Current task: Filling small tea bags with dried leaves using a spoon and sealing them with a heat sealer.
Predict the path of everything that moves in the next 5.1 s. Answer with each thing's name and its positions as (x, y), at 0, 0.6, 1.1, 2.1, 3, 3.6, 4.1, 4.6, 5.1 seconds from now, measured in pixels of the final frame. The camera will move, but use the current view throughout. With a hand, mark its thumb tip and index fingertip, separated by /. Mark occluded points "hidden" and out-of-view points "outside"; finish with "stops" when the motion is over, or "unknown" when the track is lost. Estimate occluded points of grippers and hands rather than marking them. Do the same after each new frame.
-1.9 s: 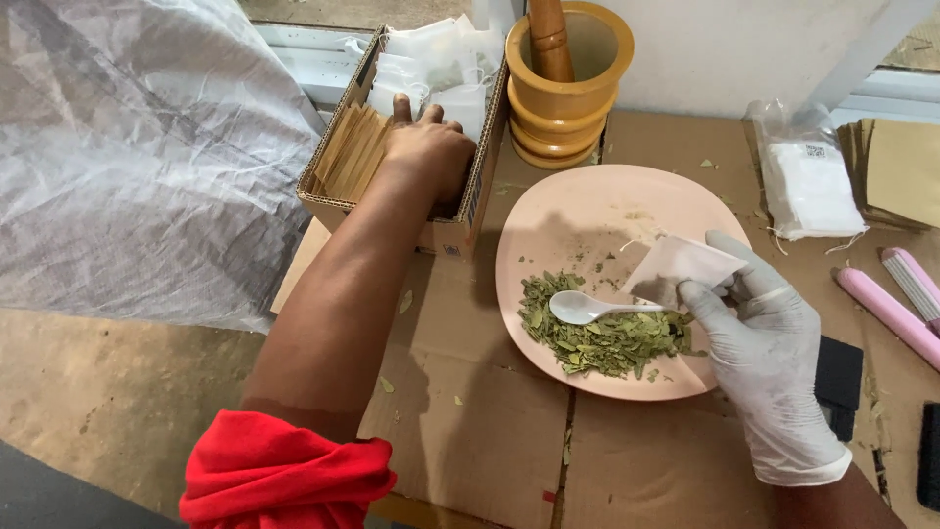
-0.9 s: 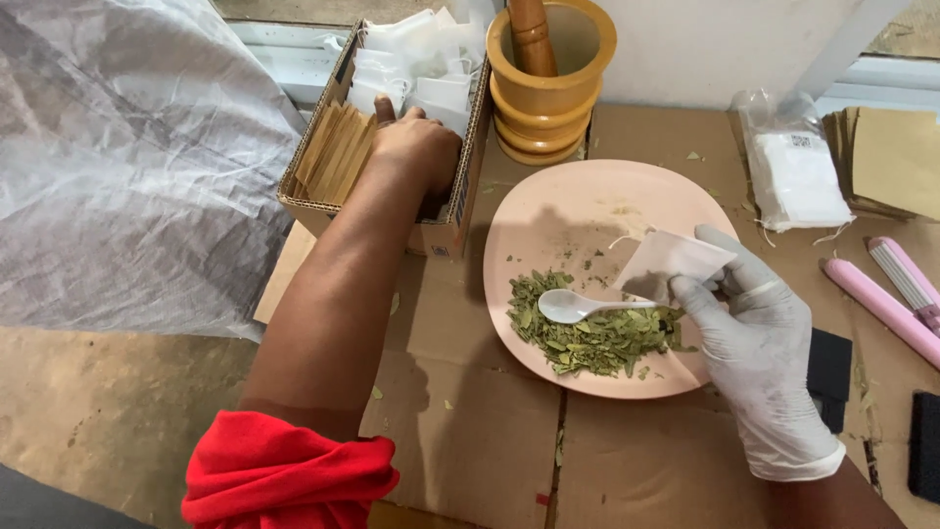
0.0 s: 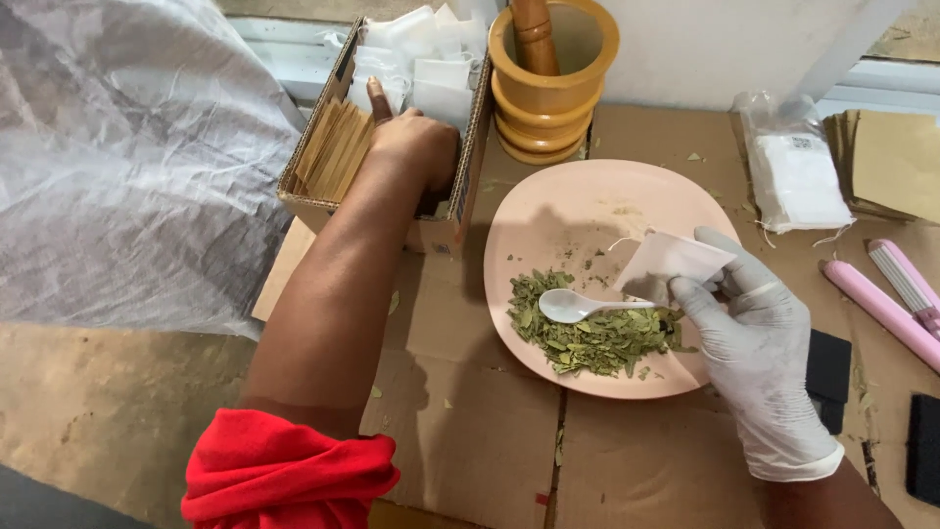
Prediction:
white tea bag with string: (668, 267) (655, 266) (647, 265) (654, 265) (644, 269) (645, 278) (645, 296) (660, 320) (665, 336)
left hand: (423, 195)/(444, 175) (436, 194)/(445, 176) (428, 202)/(441, 177) (430, 206)/(432, 157) (559, 181)/(546, 135) (620, 288)/(608, 264) (629, 299)/(621, 278) (638, 308)/(637, 302) (641, 323)/(643, 314)
right hand: (676, 283)/(697, 234) (658, 284)/(675, 232) (654, 280)/(676, 232) (658, 282)/(680, 230) (659, 279)/(681, 232) (655, 292)/(681, 242) (661, 299)/(692, 247) (830, 384)/(857, 340) (796, 432)/(825, 411)

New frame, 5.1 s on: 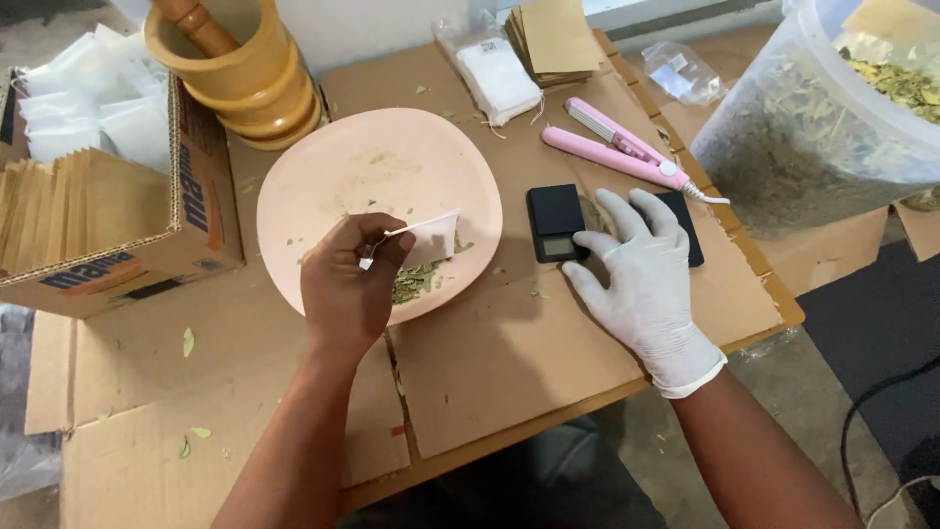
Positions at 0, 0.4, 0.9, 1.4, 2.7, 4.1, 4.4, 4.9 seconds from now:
white tea bag with string: (427, 240) (427, 241) (438, 242) (451, 247) (558, 189) stops
left hand: (405, 238)/(400, 229) (405, 238)/(399, 228) (416, 236)/(412, 226) (417, 235)/(420, 230) (401, 228)/(402, 220) stops
right hand: (570, 267)/(580, 241) (588, 238)/(590, 207) (456, 239)/(458, 208) (465, 231)/(462, 220) (589, 168)/(590, 160) (579, 182)/(578, 169) (577, 187)/(578, 168) (590, 185)/(586, 165)

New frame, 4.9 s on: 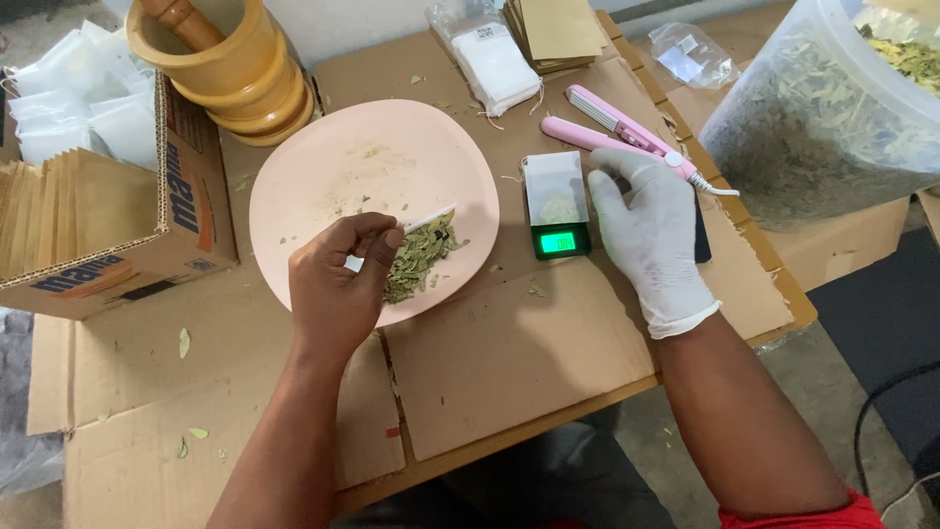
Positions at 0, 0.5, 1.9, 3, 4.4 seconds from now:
white tea bag with string: (555, 188) (555, 188) (555, 188) (555, 188) (509, 167)
left hand: (394, 229)/(394, 223) (394, 230)/(394, 222) (394, 232)/(393, 224) (393, 230)/(394, 222) (388, 232)/(377, 209)
right hand: (591, 178)/(587, 157) (591, 174)/(579, 158) (589, 181)/(582, 162) (585, 182)/(578, 163) (536, 144)/(539, 165)

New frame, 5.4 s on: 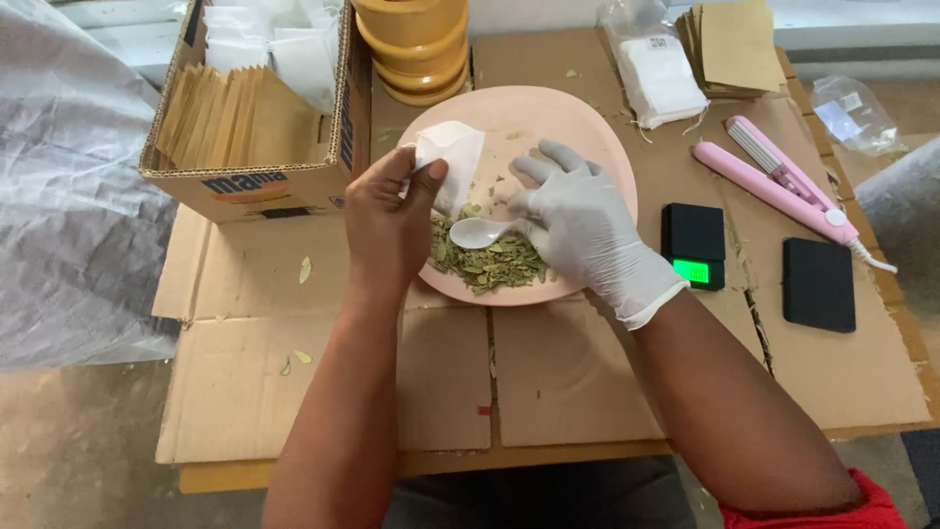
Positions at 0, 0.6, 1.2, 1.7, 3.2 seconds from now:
white tea bag with string: (451, 163) (457, 166) (471, 173) stops
white plastic spoon: (493, 229) (548, 181) (562, 203) (537, 210) (525, 204)
left hand: (434, 162)/(435, 179) (439, 162)/(432, 188) (454, 174)/(425, 200) (452, 168)/(449, 182) (452, 171)/(431, 197)
right hand: (513, 228)/(516, 219) (575, 186)/(568, 184) (572, 183)/(562, 183) (558, 200)/(548, 204) (550, 199)/(530, 197)

